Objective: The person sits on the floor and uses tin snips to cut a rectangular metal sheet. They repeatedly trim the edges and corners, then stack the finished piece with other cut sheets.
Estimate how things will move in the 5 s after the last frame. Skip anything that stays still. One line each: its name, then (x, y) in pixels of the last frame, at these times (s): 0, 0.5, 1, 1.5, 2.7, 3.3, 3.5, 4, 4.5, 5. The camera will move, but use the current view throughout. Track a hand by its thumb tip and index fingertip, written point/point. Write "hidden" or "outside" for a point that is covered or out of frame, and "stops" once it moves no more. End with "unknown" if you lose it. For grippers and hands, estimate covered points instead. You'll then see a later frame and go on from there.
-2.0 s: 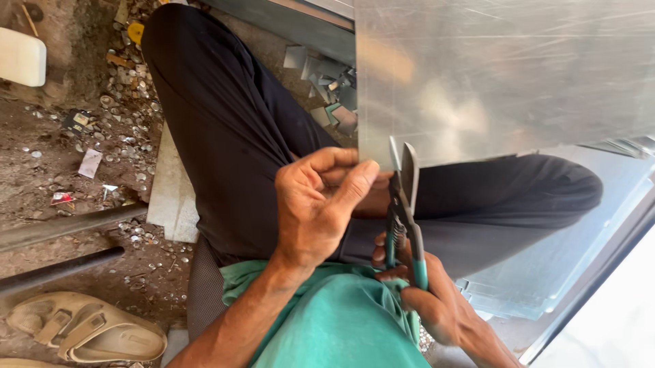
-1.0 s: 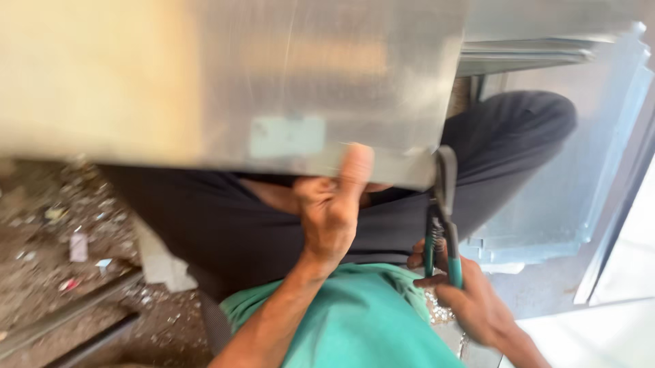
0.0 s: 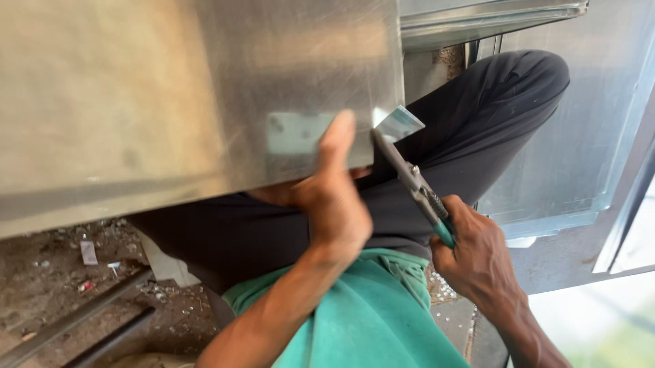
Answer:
tin snips with green handles: (413, 184) (412, 215) (326, 204) (332, 195) (425, 191) (435, 196) (420, 218) (340, 216) (329, 203) (398, 213)
rectangular metal sheet: (200, 97) (158, 107) (293, 61) (287, 61) (265, 94) (219, 85) (196, 94) (327, 67) (306, 75) (188, 99)
left hand: (332, 128)/(337, 122) outside/(24, 189) (227, 177)/(237, 167) (221, 152)/(230, 161) (415, 150)/(412, 138) (295, 150)/(312, 136) outside/(23, 171) (235, 188)/(244, 178) (233, 188)/(242, 183) (270, 147)/(280, 200)
right hand: (440, 240)/(441, 230) (413, 268)/(406, 266) (350, 289)/(316, 241) (353, 266)/(341, 257) (409, 262)/(394, 246) (434, 253)/(431, 251) (418, 265)/(414, 265) (365, 301)/(325, 255) (351, 279)/(337, 265) (417, 284)/(385, 238)

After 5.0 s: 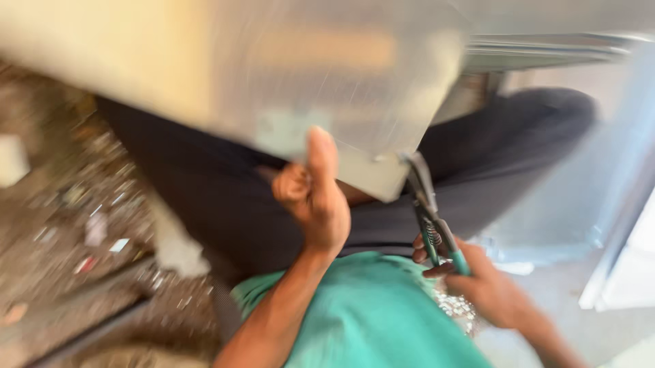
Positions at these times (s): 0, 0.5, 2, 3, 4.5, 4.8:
tin snips with green handles: (432, 215) (437, 194) (394, 214) (388, 200) (451, 210) (433, 229)
rectangular metal sheet: (261, 72) (304, 83) (422, 43) (397, 63) (313, 30) (398, 33)
left hand: (332, 130)/(329, 185) (423, 150)/(425, 142) (287, 154)/(296, 151) (282, 26)/(287, 103) (443, 152)/(431, 132) (456, 166)/(451, 131)
right hand: (447, 287)/(414, 239) (429, 268)/(406, 223) (415, 295)/(385, 253) (404, 263)/(399, 262) (451, 249)/(442, 245) (433, 255)/(426, 249)

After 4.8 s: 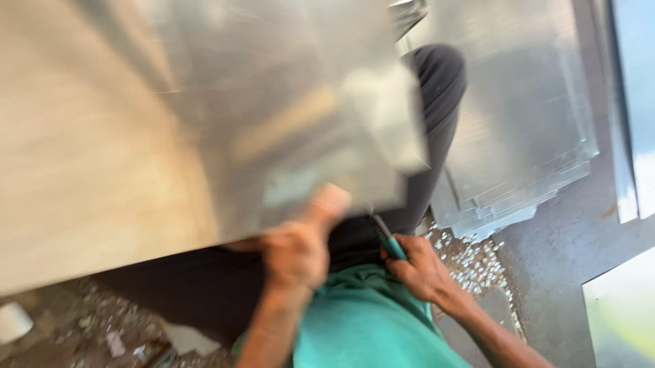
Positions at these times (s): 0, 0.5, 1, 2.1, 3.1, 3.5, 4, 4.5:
tin snips with green handles: (385, 235) (397, 171) (384, 202) (269, 237) (342, 211) (347, 197) (351, 192) (355, 210)
rectangular metal sheet: (205, 123) (504, 54) (478, 133) stops
rectangular metal sheet: hidden (195, 46) (195, 46) (224, 117) (131, 187) (173, 167) (154, 174) (115, 198)
left hand: (336, 190)/(316, 164) (512, 107)/(500, 109) (149, 76)/(64, 34) (167, 243)/(174, 237) (245, 188)/(256, 183) (301, 169)/(300, 157) (269, 168)/(274, 161) (46, 281)/(71, 240)
right hand: (393, 261)/(387, 256) (403, 257)/(398, 256) (393, 255)/(385, 249) (303, 314)/(272, 271) (363, 285)/(335, 249) (353, 272)/(331, 235) (367, 235)/(359, 230) (383, 249)/(376, 251)

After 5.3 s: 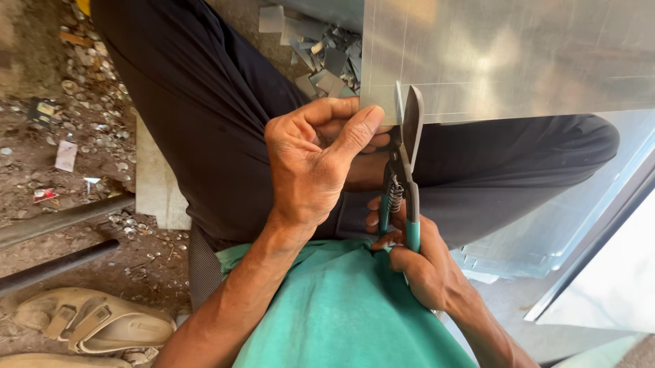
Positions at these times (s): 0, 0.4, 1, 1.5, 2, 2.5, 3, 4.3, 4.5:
tin snips with green handles: (403, 172) (411, 171) (484, 224) (475, 203) (457, 207) (425, 203) (425, 207) (415, 193) (471, 218)
rectangular metal sheet: (507, 59) (522, 61) (408, 29) (441, 40) (438, 6) outside (534, 14) (531, 47) (336, 24)
left hand: (371, 118)/(372, 114) (399, 27)/(380, 73) (505, 145)/(502, 138) (520, 154)/(515, 142) (509, 126)/(503, 119) (391, 36)/(414, 55) (301, 34)/(317, 45) outside/(375, 69) (424, 122)/(410, 151)
right hand: (402, 263)/(373, 211) (404, 248)/(397, 241) (446, 281)/(433, 231) (439, 263)/(432, 223) (458, 253)/(462, 251) (417, 256)/(413, 253) (418, 266)/(402, 252) (423, 263)/(408, 245) (447, 278)/(428, 234)

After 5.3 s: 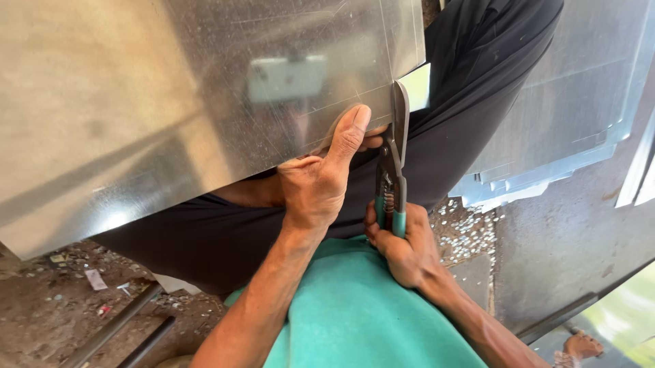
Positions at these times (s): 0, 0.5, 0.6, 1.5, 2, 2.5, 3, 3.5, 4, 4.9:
tin snips with green handles: (393, 164) (445, 166) (413, 173) (317, 183) (323, 180) (422, 183) (415, 165) (394, 171) (405, 213) (406, 174)
rectangular metal sheet: (200, 97) (179, 86) (167, 95) (288, 63) (262, 77) (166, 88) (219, 74) (144, 61) (275, 24) (563, 114)
left hand: (356, 129)/(356, 112) (390, 120)/(372, 136) (347, 153)/(325, 182) (215, 165)/(220, 156) (138, 90)/(183, 123) (332, 114)/(342, 116) (396, 117)/(392, 104) (345, 108)/(350, 100) (406, 151)/(402, 148) (66, 9)/outside
right hand: (383, 236)/(370, 222) (434, 217)/(424, 214) (429, 219)/(422, 217) (347, 277)/(313, 227) (350, 255)/(342, 252) (418, 268)/(392, 220) (406, 245)/(388, 211) (413, 218)/(412, 213) (408, 240)/(403, 231) (407, 230)/(400, 224)

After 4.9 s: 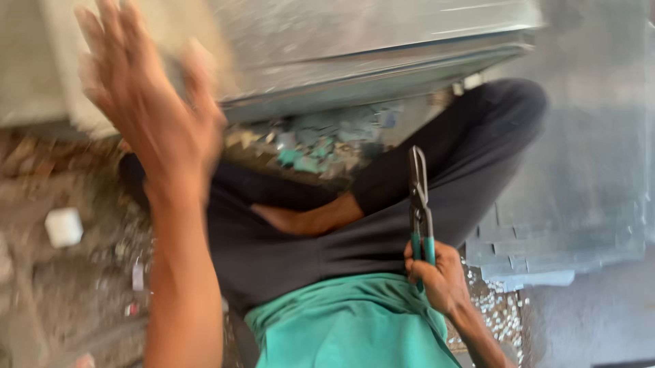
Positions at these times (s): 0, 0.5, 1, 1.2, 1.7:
tin snips with green handles: (421, 213) (387, 211) (331, 211) (330, 205) (339, 202)
mottled metal sheet: (307, 31) (294, 74) (322, 84) (322, 89) (312, 89)
left hand: (219, 49)/(168, 12) (126, 124)/(161, 132) (238, 182)/(246, 176) (242, 181)/(249, 177) (223, 162)/(239, 177)
right hand: (417, 265)/(411, 258) (399, 266)/(386, 263) (351, 290)/(324, 251) (347, 286)/(324, 240) (353, 268)/(346, 262)

